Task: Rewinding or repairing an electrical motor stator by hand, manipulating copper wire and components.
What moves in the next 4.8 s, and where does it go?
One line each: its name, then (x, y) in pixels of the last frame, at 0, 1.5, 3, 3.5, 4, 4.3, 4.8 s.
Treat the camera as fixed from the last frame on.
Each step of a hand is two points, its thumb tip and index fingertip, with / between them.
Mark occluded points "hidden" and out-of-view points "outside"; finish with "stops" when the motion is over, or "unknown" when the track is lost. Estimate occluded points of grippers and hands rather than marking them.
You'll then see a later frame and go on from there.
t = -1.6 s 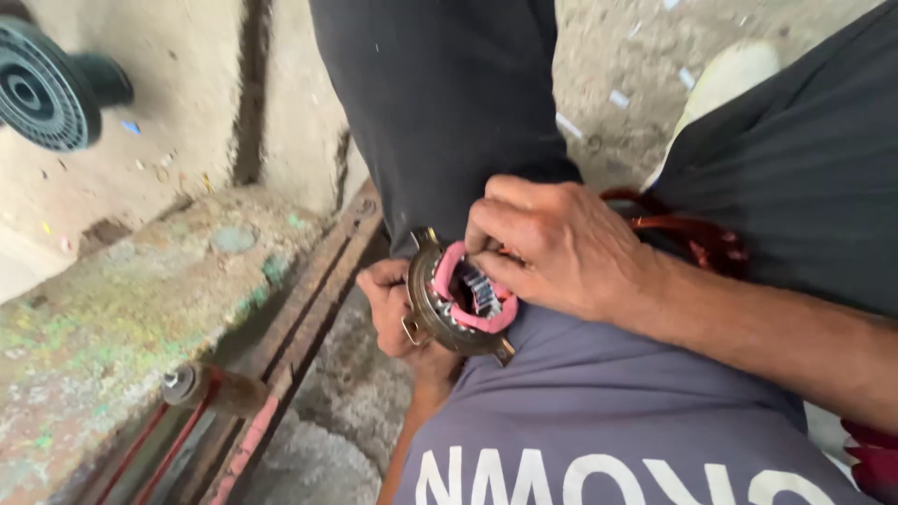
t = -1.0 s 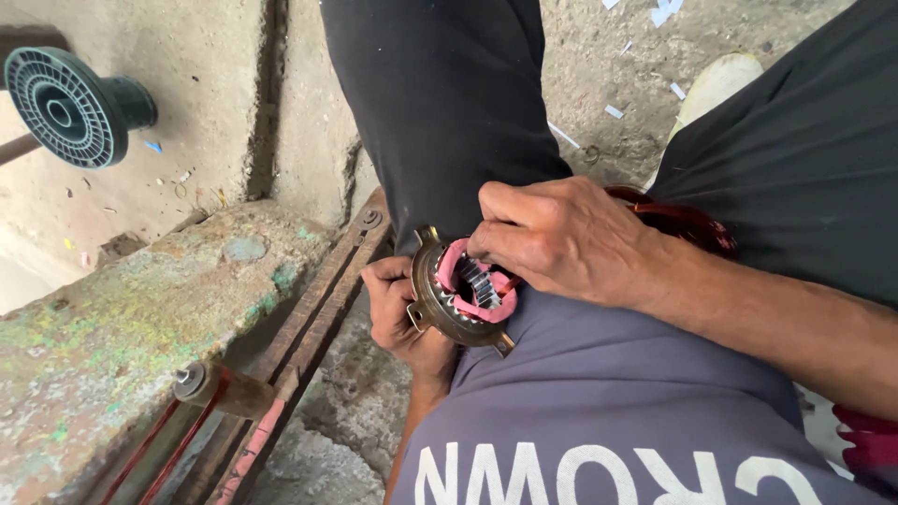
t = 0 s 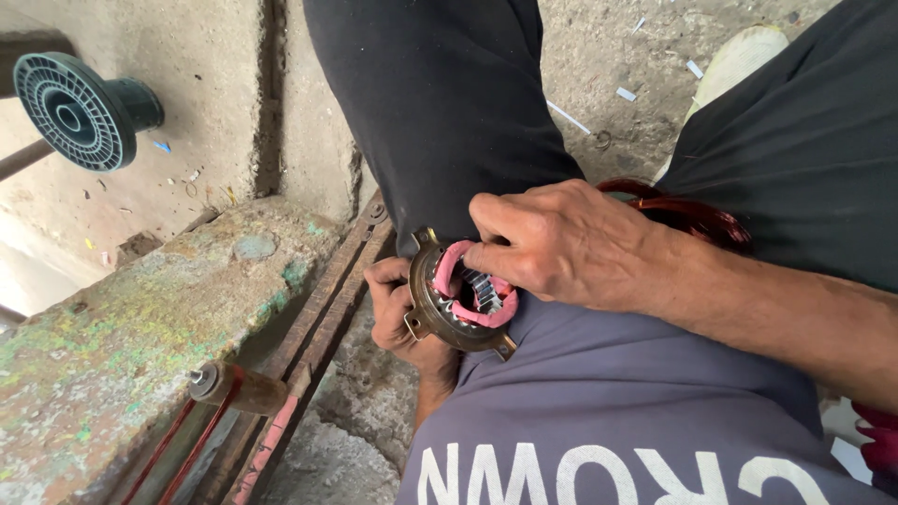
motor stator with copper coils and pink insulation: (460, 295) (464, 296) (464, 298) (468, 297) (471, 288) (476, 282) (475, 275)
left hand: (467, 283)/(442, 276) (484, 283)/(449, 275) (466, 285)/(441, 286) (472, 287)/(441, 285) (471, 280)/(438, 291) (464, 263)/(445, 275) (468, 263)/(448, 269)
right hand: (492, 262)/(481, 253) (477, 265)/(503, 248) (472, 263)/(501, 242) (543, 310)/(531, 236) unknown

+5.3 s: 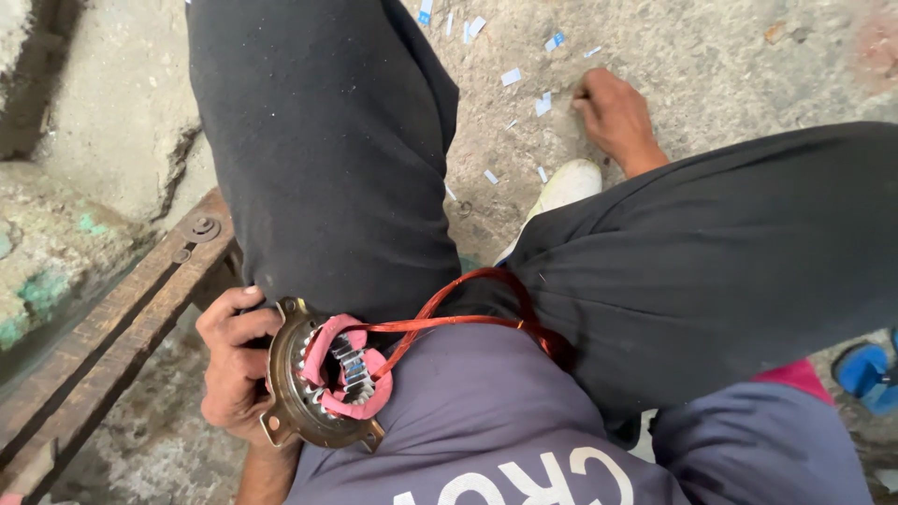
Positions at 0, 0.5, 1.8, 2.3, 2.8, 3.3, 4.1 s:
motor stator with copper coils and pink insulation: (327, 376) (290, 360) (334, 370) (385, 284) (282, 330) (284, 349) (291, 386)
small white insulation paper piece: (757, 179) outside (804, 338) (829, 317) (830, 335) (826, 337) (830, 324)
left hand: (323, 362)/(290, 359) (280, 325)/(264, 322) (327, 405)/(300, 353) (342, 275)/(338, 258) (259, 316)/(247, 309) (263, 340)/(246, 325) (301, 415)/(259, 377)
right hand: (578, 102)/(582, 92) outside (806, 365)/(836, 360) (841, 336)/(854, 337) (837, 344)/(879, 358) (823, 340)/(867, 354) (841, 330)/(882, 350)

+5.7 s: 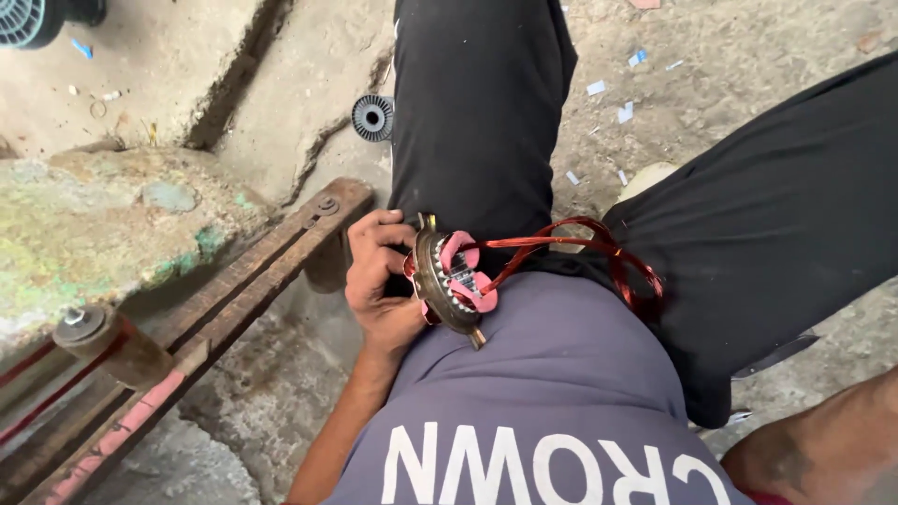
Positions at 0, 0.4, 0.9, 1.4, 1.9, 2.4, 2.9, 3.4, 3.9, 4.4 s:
right hand: (831, 372)/(850, 370) (501, 287)/(501, 261) (501, 261)/(488, 246) (504, 264)/(502, 253) (493, 267)/(500, 257) (488, 268)/(489, 257) (489, 269)/(495, 255) (501, 262)/(490, 245) (500, 258)/(493, 247) (500, 272)/(480, 252)

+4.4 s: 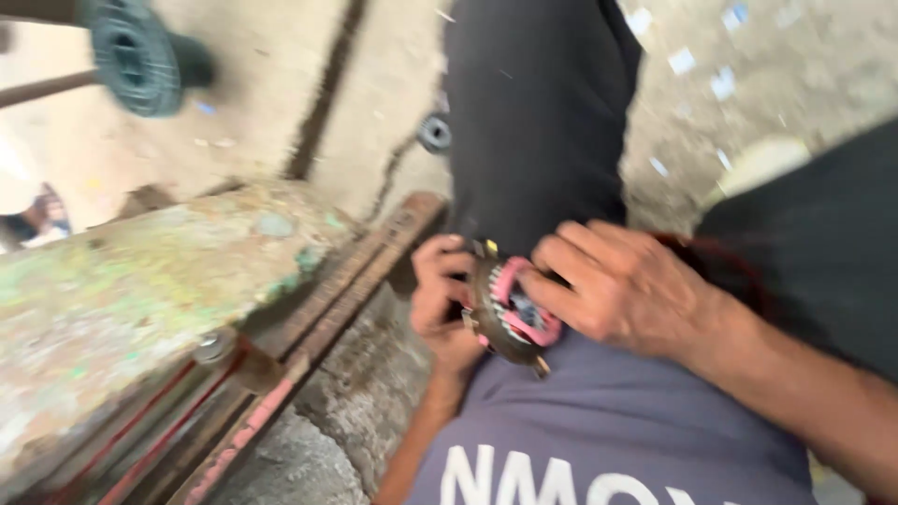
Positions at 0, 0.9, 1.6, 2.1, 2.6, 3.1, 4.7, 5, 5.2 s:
motor stator with copper coils and pink insulation: (511, 307) (501, 311) (501, 307) (503, 309) (508, 309) (507, 310) (489, 330) (485, 321) (486, 311)
left hand: (507, 295)/(474, 296) (500, 298)/(471, 298) (501, 290)/(479, 290) (502, 299)/(481, 290) (501, 301)/(481, 291) (502, 302)/(482, 292) (483, 322)/(453, 318) (484, 318)/(455, 309) (481, 307)/(455, 299)
right hand: (553, 294)/(530, 276) (533, 282)/(544, 266) (525, 278)/(550, 263) (523, 279)/(554, 265) (542, 275)/(551, 261) (529, 274)/(551, 257) unknown

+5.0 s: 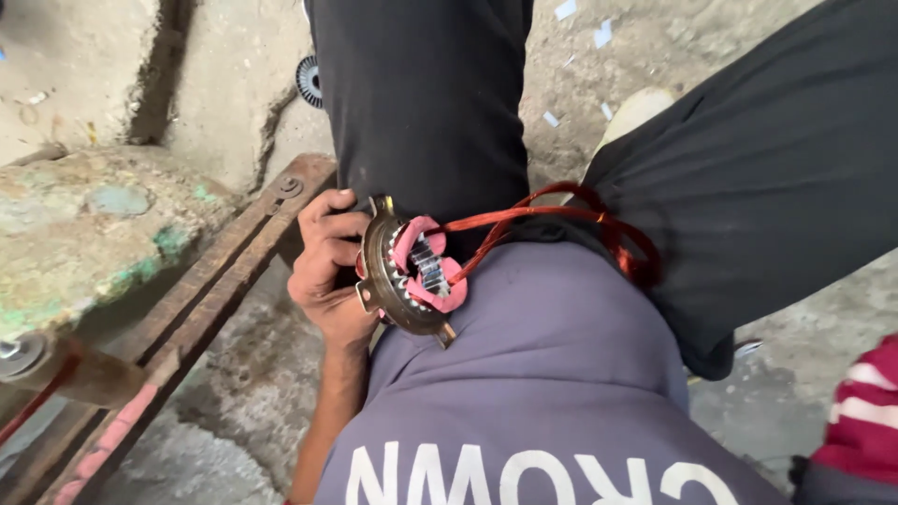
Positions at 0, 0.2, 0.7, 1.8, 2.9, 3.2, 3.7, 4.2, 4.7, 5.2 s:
motor stator with copper coils and pink insulation: (411, 272) (410, 263) (465, 241) (411, 363) (377, 305) (376, 303) (370, 306) (372, 300) (380, 308) (387, 303)
left hand: (409, 269)/(375, 262) (405, 259)/(374, 252) (446, 222)/(420, 220) (406, 334)/(385, 334) (388, 290)/(344, 250) (387, 292)/(335, 253) (375, 296)/(333, 255) (370, 282)/(333, 256) (357, 298)/(330, 258) (359, 297)/(325, 267)

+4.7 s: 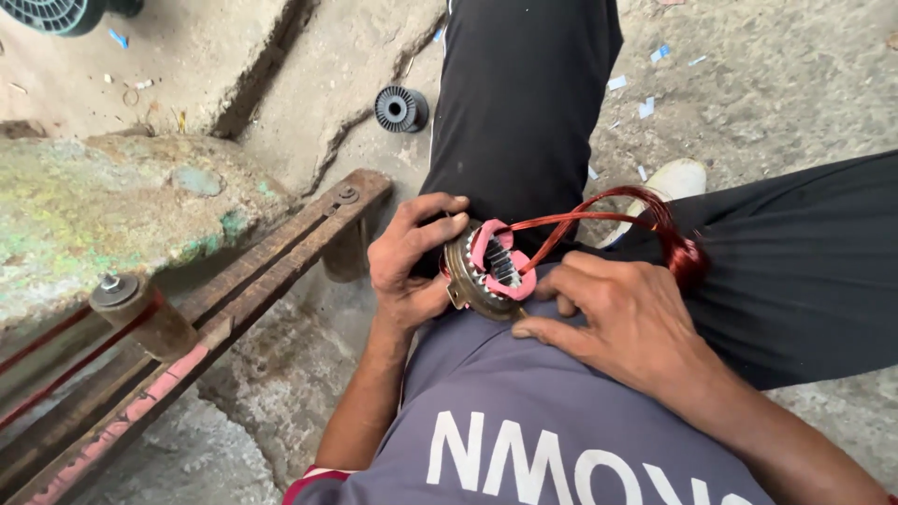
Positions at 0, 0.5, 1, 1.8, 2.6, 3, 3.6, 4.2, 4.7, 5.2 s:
motor stator with copper coils and pink insulation: (487, 268) (502, 261) (561, 108) (545, 34) (536, 36) (534, 41) (531, 56) (525, 50) (534, 47) (520, 50)
left hand: (466, 258)/(458, 215) (478, 251)/(466, 215) (492, 148)/(487, 64) (486, 101)/(461, 21) (502, 114)/(452, 38) (519, 117)/(450, 37) (513, 104)/(465, 45) (493, 104)/(462, 46) (490, 113)/(467, 47) (503, 97)/(456, 46)
right hand: (524, 331)/(544, 295) (539, 319)/(555, 301) (634, 155)/(651, 152) (620, 37)/outside (519, 143)/(542, 76) (516, 132)/(545, 79) (519, 140)/(540, 81) (523, 135)/(538, 71) (527, 111)/(548, 72) (527, 122)/(539, 82)

